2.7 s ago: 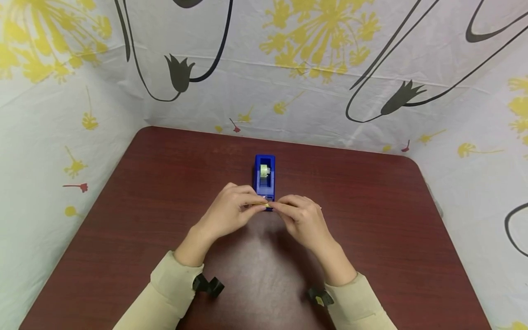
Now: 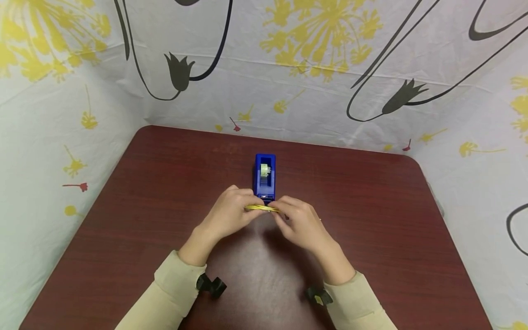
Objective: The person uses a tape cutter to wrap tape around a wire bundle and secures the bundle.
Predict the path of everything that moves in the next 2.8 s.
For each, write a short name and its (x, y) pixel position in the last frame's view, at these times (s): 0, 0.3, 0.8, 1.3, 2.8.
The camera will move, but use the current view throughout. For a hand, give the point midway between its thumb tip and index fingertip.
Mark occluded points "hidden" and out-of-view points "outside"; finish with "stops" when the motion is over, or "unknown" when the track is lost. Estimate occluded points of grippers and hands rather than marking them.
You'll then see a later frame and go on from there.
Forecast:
left hand: (270, 211) (271, 210) (272, 211) (272, 211) (251, 213)

